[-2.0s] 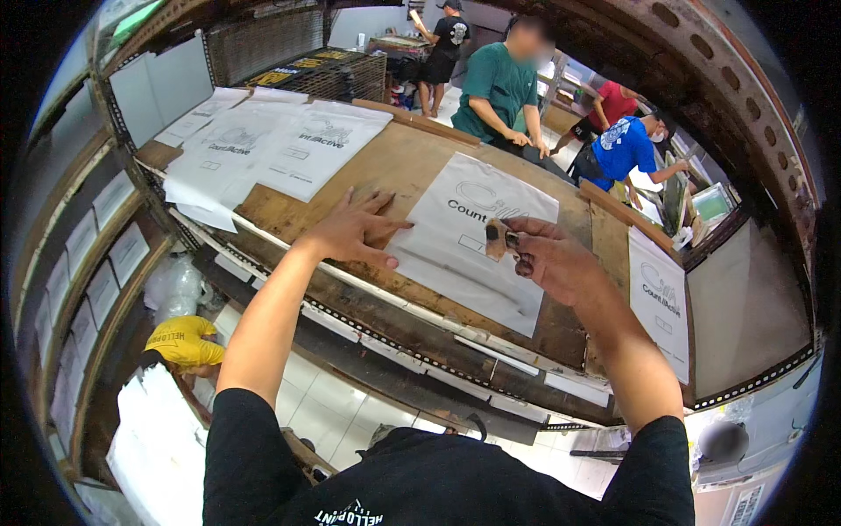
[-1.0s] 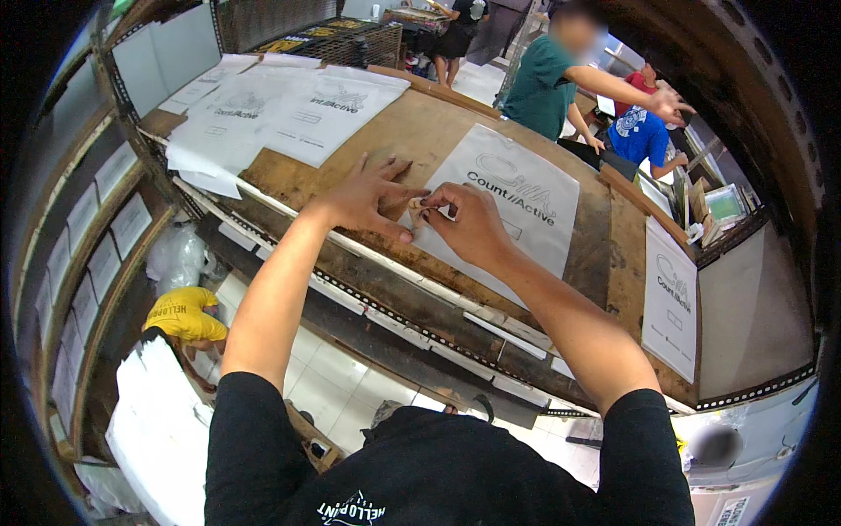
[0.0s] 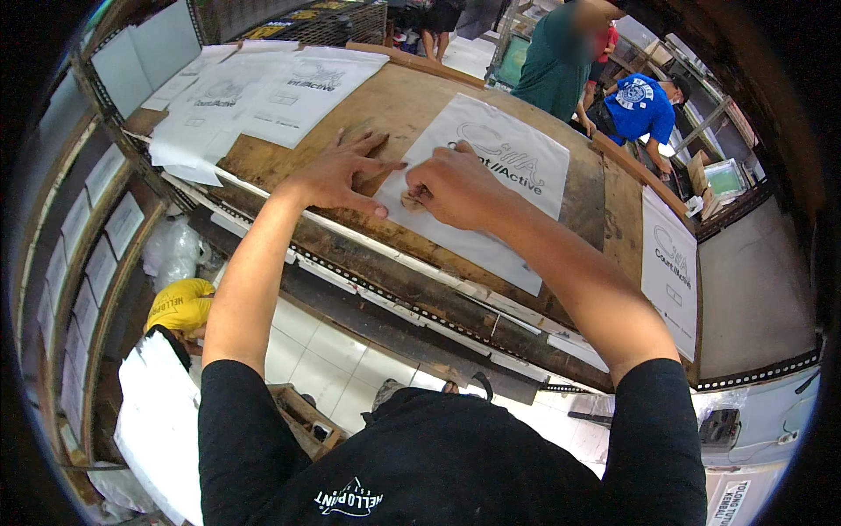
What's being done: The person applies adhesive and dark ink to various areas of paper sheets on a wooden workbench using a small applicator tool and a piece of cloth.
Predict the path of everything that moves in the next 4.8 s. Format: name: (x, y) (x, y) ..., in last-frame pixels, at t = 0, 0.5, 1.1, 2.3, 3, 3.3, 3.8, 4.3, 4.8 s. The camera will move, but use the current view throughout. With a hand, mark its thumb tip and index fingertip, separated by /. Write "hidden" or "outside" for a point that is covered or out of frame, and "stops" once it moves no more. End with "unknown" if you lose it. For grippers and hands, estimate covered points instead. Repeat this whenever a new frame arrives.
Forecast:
small ink-stained cloth: (413, 199) (456, 232) (508, 248) (449, 215) (498, 225) (377, 165) (410, 179) (484, 226) (499, 210)
left hand: (381, 223)/(398, 168) (328, 221)/(344, 161) (349, 220)/(370, 157) (324, 209)/(346, 148) (328, 216)/(343, 152) (354, 211)/(365, 153) (348, 199)/(368, 137) (311, 214)/(325, 148) (312, 212)/(324, 149)
right hand: (423, 196)/(420, 197) (472, 233)/(472, 232) (516, 242)/(512, 237) (467, 209)/(463, 214) (496, 219)/(500, 212) (378, 167)/(386, 158) (416, 170)/(422, 169) (487, 219)/(496, 217) (502, 199)/(498, 203)

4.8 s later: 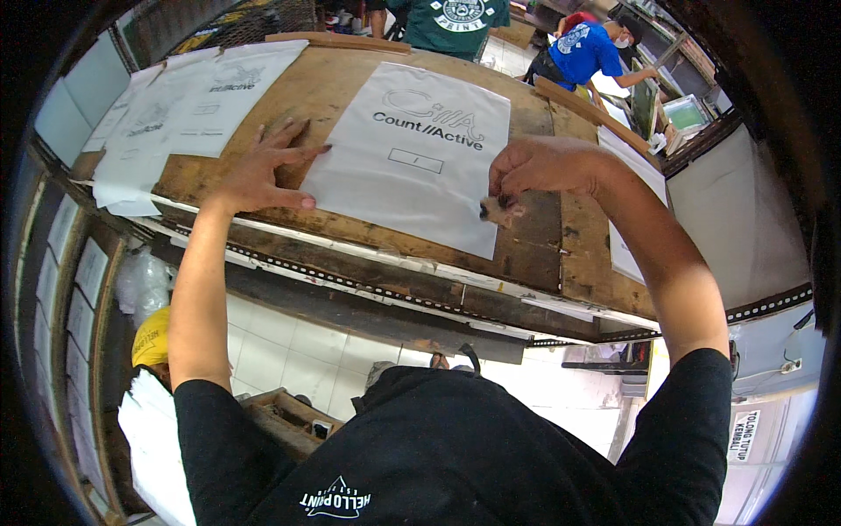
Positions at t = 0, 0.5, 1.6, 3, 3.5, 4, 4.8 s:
small ink-stained cloth: (498, 210) (483, 209) (450, 274) (426, 284) (418, 287) (418, 277) (334, 253)
left hand: (311, 213)/(323, 150) (319, 226)/(334, 163) (441, 309)/(449, 286) (420, 300)/(410, 284) (405, 312)/(406, 290) (398, 323)/(403, 288) (350, 328)/(310, 311)
right hand: (501, 199)/(497, 203) (498, 200)/(482, 204) (466, 305)/(467, 297) (439, 332)/(440, 291) (436, 328)/(432, 287) (433, 293)/(432, 276) (345, 249)/(339, 248)

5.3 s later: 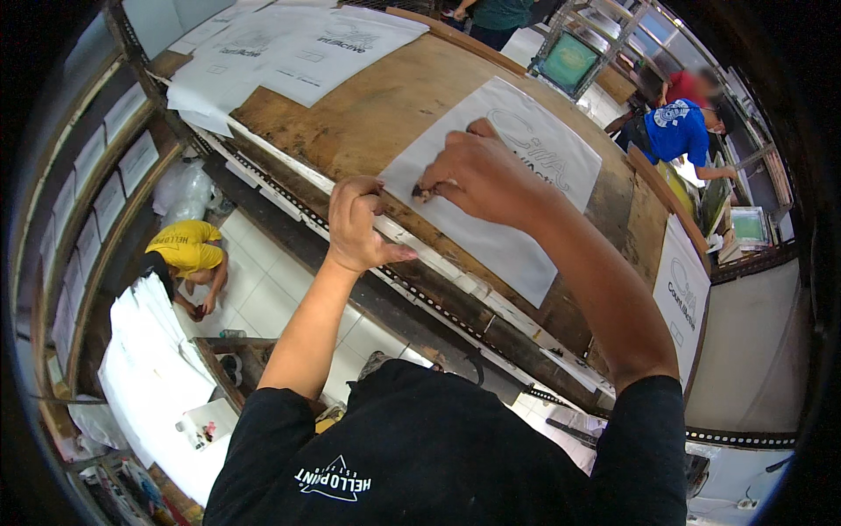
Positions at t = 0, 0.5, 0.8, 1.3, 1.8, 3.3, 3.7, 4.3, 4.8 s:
small ink-stained cloth: (422, 192) (531, 272) (454, 190) (428, 202) (534, 266) (548, 267) (549, 251) (537, 291) (618, 363)
left hand: (424, 256)/(376, 208) (421, 246)/(372, 203) (424, 247)/(373, 205) (426, 249)/(375, 206) (424, 249)/(371, 205) (410, 258)/(374, 199) (414, 259)/(377, 200) (416, 260)/(380, 199) (401, 164)/(375, 145)
right hand: (441, 192)/(430, 186) (551, 281)/(540, 279) (471, 191)/(458, 189) (448, 202)/(437, 203) (550, 267)/(539, 268) (560, 259)/(550, 263) (566, 252)/(555, 248) (555, 290)/(546, 279) (629, 364)/(623, 352)

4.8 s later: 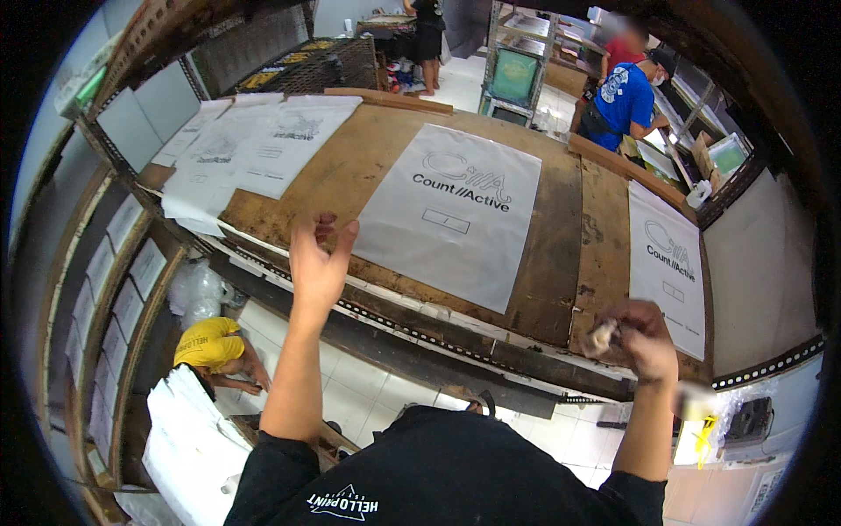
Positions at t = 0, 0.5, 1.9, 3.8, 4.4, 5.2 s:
small ink-stained cloth: (602, 338) (632, 396) (413, 352) (600, 334) (345, 213) (383, 225)
white Count//Active printed sheet: (451, 212) (443, 210) (246, 156) (214, 161) stops
left hand: (353, 228)/(330, 220) (386, 204)/(367, 194) (209, 142)/(209, 144) (430, 244)/(415, 210) (368, 301)/(337, 238) (372, 295)/(339, 238)
right hand: (611, 336)/(605, 326) (639, 400)/(638, 389) (411, 351)/(416, 346) (601, 339)/(600, 332) (361, 209)/(350, 207) (398, 220)/(389, 225)

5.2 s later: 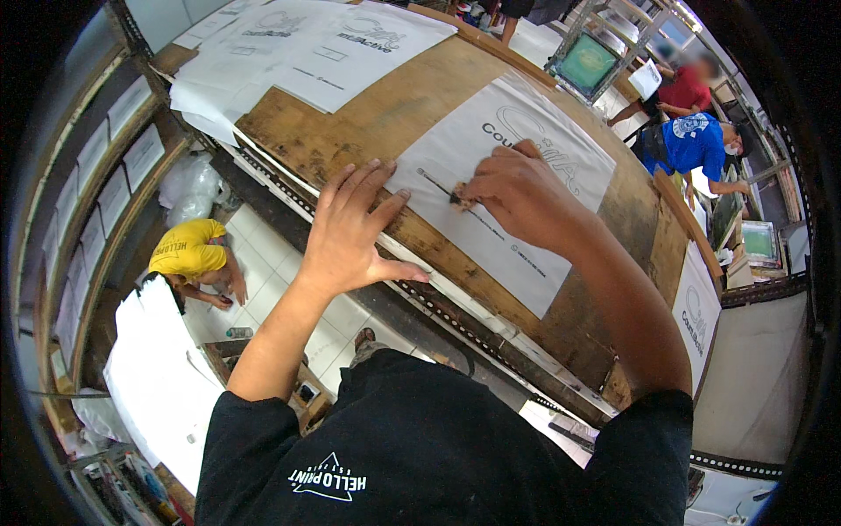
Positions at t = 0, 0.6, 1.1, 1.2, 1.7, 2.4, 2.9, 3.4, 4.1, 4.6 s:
small ink-stained cloth: (461, 196) (543, 276) (411, 165) (413, 168) (511, 243) (423, 163) (443, 194) (534, 270) (476, 147) (462, 150)
right hand: (482, 198)/(468, 198) (567, 282)/(545, 280) (435, 161)/(419, 164) (434, 165)/(420, 166) (532, 248)/(514, 251) (448, 160)/(431, 163) (464, 188)/(450, 197) (551, 282)/(535, 277) (489, 151)/(476, 148) (469, 157)/(462, 149)

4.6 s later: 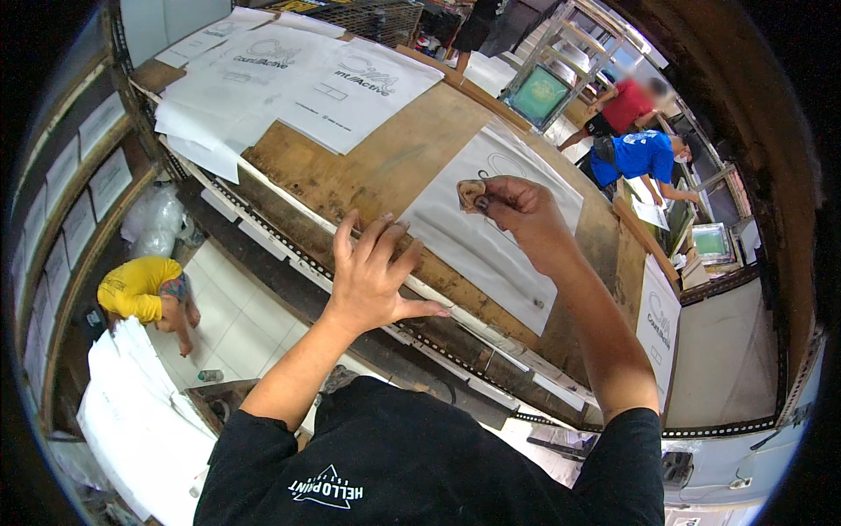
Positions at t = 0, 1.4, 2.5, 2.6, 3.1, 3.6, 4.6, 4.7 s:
small ink-stained cloth: (470, 196) (427, 230) (521, 275) (479, 240) (418, 219) (481, 263) (491, 329) (451, 374)
left hand: (445, 311)/(415, 245) (438, 313)/(408, 246) (441, 310)/(411, 242) (440, 310)/(410, 242) (445, 311)/(413, 246) (440, 311)/(410, 241) (424, 419)/(400, 392) (424, 444)/(408, 422)
right hand: (478, 203)/(468, 195) (447, 225)/(435, 223) (532, 278)/(527, 268) (497, 244)/(493, 234) (432, 210)/(424, 204) (496, 254)/(487, 253) (501, 348)/(478, 331) (462, 387)/(444, 372)

